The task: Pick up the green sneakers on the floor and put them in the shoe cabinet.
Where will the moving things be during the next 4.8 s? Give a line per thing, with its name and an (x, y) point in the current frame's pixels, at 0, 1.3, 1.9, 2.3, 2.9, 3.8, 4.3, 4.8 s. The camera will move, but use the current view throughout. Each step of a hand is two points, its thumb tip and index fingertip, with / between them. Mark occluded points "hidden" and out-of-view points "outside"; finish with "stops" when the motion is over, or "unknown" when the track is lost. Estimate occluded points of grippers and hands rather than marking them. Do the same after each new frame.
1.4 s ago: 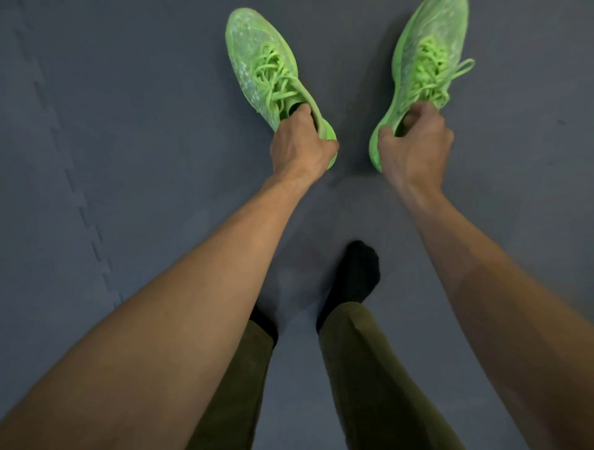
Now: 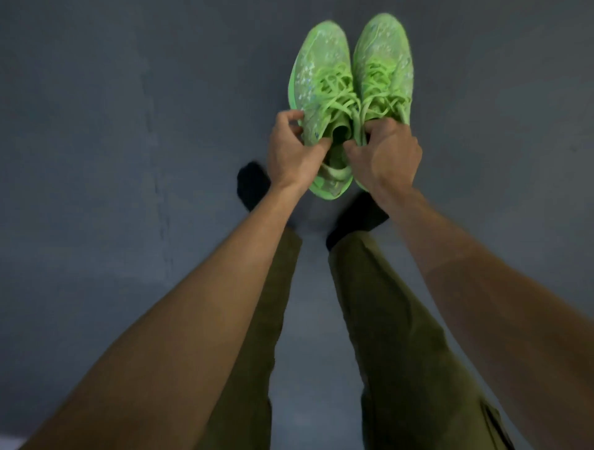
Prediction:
neon green sneaker: (325, 107) outside outside outside outside outside outside outside
neon green sneaker: (383, 97) outside outside outside outside outside outside outside
left hand: (331, 142)/(300, 119) outside outside outside outside outside outside outside
right hand: (347, 144)/(360, 153) outside outside outside outside outside outside outside

